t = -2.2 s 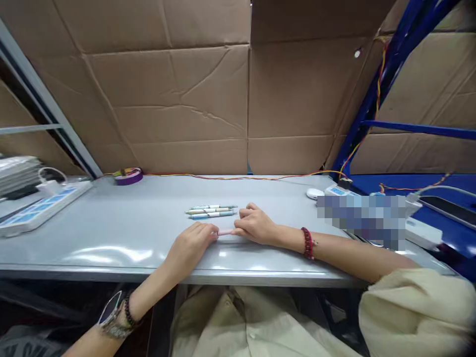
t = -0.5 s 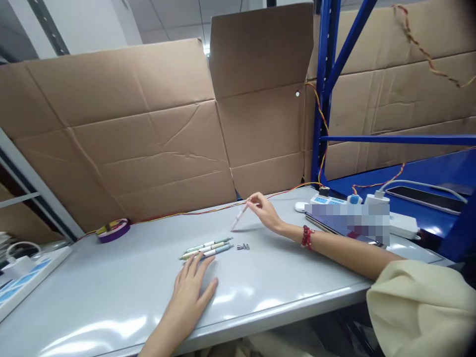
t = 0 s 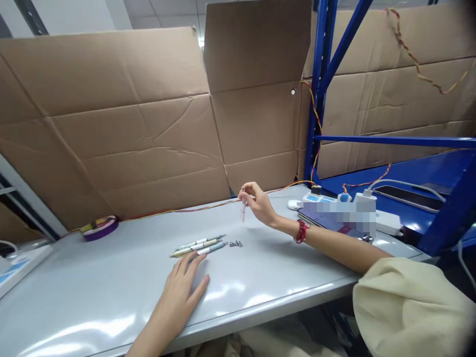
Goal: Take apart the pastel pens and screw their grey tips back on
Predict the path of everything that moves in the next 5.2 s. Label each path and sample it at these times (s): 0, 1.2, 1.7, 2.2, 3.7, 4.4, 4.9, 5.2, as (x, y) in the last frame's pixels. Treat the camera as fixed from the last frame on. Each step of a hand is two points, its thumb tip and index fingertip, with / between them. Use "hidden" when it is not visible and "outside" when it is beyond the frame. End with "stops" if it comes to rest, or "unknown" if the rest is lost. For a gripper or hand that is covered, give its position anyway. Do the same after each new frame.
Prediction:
pink pen: (244, 207) (249, 210) (258, 226) stops
blue pen: (205, 251) (209, 256) (209, 274) (208, 284) (206, 268) stops
grey pen tip: (232, 244) (232, 244) (232, 244) (230, 244) (226, 260) (224, 263) (223, 263) hidden
left hand: (204, 275)/(207, 257) (206, 275)/(209, 258) (207, 272)/(206, 274) (212, 279)/(214, 263) (205, 270)/(209, 270) stops
right hand: (243, 195)/(243, 194) (247, 201)/(243, 198) (235, 226)/(232, 227) (234, 246)/(227, 240) (229, 260)/(226, 257) (226, 263)/(224, 262) (223, 269)/(220, 261) (221, 271)/(224, 260)

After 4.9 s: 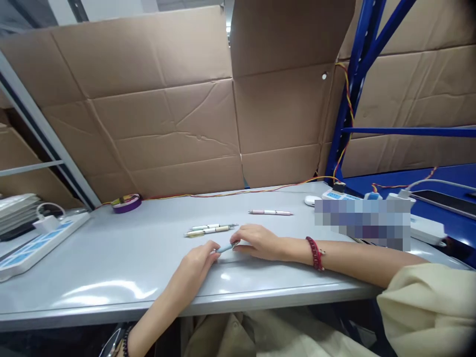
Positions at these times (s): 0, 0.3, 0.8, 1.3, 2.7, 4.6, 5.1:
blue pen: (216, 251) (217, 249) (217, 250) (224, 248) (226, 260) (259, 218) (259, 218)
grey pen tip: (234, 245) hidden hidden hidden (240, 226) (245, 211) (245, 211)
left hand: (216, 252)/(220, 255) (218, 253)/(220, 253) (218, 254)/(219, 254) (226, 285)/(234, 265) (236, 318)/(217, 296) (195, 260)/(199, 235) unknown
right hand: (233, 251)/(230, 244) (231, 253)/(234, 244) (231, 248)/(238, 249) (239, 221)/(246, 236) (229, 249)/(227, 256) (252, 236)/(252, 245) (250, 238)/(248, 245)

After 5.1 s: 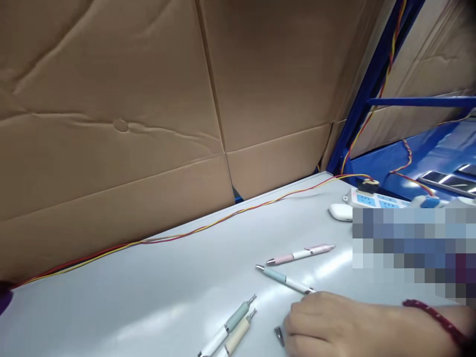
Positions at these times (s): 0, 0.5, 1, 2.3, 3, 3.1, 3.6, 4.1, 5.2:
pale yellow pen: (225, 349) (225, 349) outside outside outside outside outside outside outside
grey pen tip: hidden hidden hidden (283, 308) outside outside outside outside outside
right hand: (301, 346)/(296, 353) outside/(298, 356) (288, 342)/(285, 332) (290, 312)/(288, 315) outside outside outside outside outside

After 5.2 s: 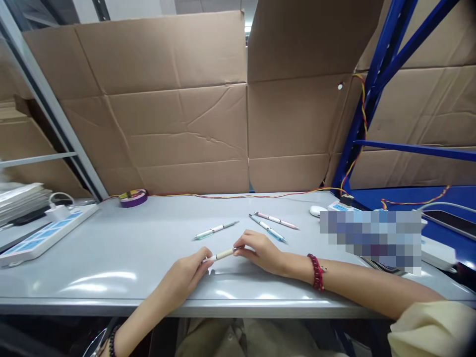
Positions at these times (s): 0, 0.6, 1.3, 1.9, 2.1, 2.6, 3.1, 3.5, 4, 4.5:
pale yellow pen: (214, 258) (216, 259) (217, 259) (217, 259) (218, 258) (224, 254) (236, 276) (234, 282) (235, 271) (250, 259)
grey pen tip: (237, 250) (237, 253) hidden hidden hidden (244, 239) (244, 237) (241, 241) (244, 235) (247, 231)
left hand: (211, 259)/(209, 268) (211, 260)/(210, 268) (212, 260)/(211, 268) (212, 260)/(211, 267) (214, 264)/(212, 267) (214, 269)/(223, 261) (236, 334)/(241, 294) outside/(240, 299) (236, 344)/(242, 282) (228, 225)/(223, 220)
right hand: (234, 252)/(235, 253) (235, 256)/(236, 255) (235, 257)/(236, 256) (234, 258)/(236, 253) (233, 253)/(239, 254) (237, 240)/(235, 242) (238, 244)/(236, 258) (234, 247)/(234, 263) (239, 238)/(238, 250) (253, 226)/(259, 230)

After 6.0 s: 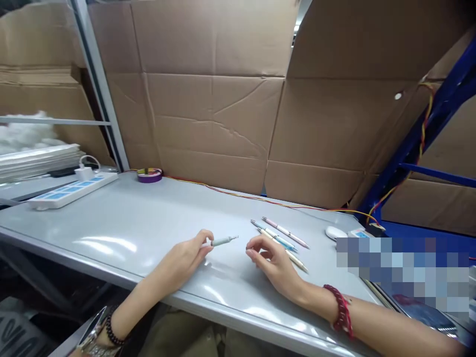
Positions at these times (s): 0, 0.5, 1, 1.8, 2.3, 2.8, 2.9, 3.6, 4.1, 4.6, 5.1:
mint green pen: (210, 244) (217, 252) (234, 263) (233, 268) (233, 268) (235, 271) (234, 271) (236, 273) (269, 293) (282, 325) (283, 321)
grey pen tip: hidden (249, 248) (264, 258) (259, 264) (257, 260) (259, 265) (259, 266) (274, 259) (288, 253) (272, 263) (273, 260)
left hand: (208, 246)/(213, 244) (218, 254)/(226, 252) (237, 264)/(242, 264) (235, 266)/(241, 264) (236, 266)/(240, 266) (236, 268)/(242, 267) (236, 269)/(242, 268) (238, 273)/(242, 268) (274, 334)/(273, 289) outside outside
right hand: (247, 252)/(247, 254) (251, 253)/(248, 252) (267, 254)/(264, 252) (261, 268)/(258, 264) (256, 263)/(255, 264) (256, 269)/(258, 270) (257, 270)/(264, 277) (258, 264)/(271, 282) (275, 258)/(272, 269) (268, 277)/(271, 291) (266, 270)/(268, 284)

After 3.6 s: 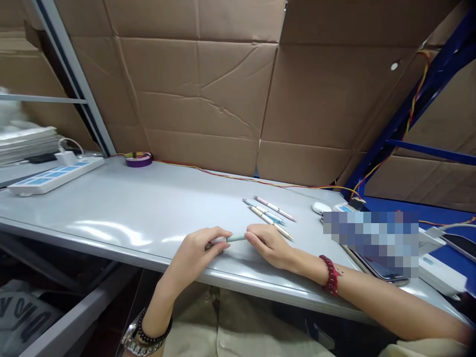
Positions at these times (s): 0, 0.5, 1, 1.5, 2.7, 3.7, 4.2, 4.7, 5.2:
pink pen: (274, 207) (274, 207) (274, 207) (274, 207) (259, 202) (252, 200) (237, 193) stops
blue pen: (264, 211) (264, 211) (264, 211) (264, 211) (253, 206) (253, 204) (250, 203) (246, 201) (246, 201)
pale yellow pen: (270, 222) (270, 222) (270, 222) (270, 222) (253, 211) (252, 206) (249, 192) (251, 215) (255, 217)
mint green pen: (224, 240) (251, 251) (263, 275) (263, 272) (257, 214) (241, 206) stops
grey pen tip: (261, 229) (273, 223) (258, 232) (260, 230) hidden hidden hidden hidden hidden
left hand: (229, 243)/(232, 239) (259, 286)/(259, 253) (280, 341)/(268, 313) (276, 341)/(272, 308) (231, 241)/(237, 230) (242, 208)/(242, 198) (252, 198)/(255, 194) (250, 219)/(246, 218) (256, 214)/(251, 224)
right hand: (247, 234)/(258, 249) (261, 227)/(260, 237) (254, 242)/(257, 255) (253, 237)/(256, 250) (259, 220)/(253, 205) (274, 211)/(271, 212) (261, 208)/(254, 208) (263, 204)/(269, 225) (272, 210)/(275, 220)

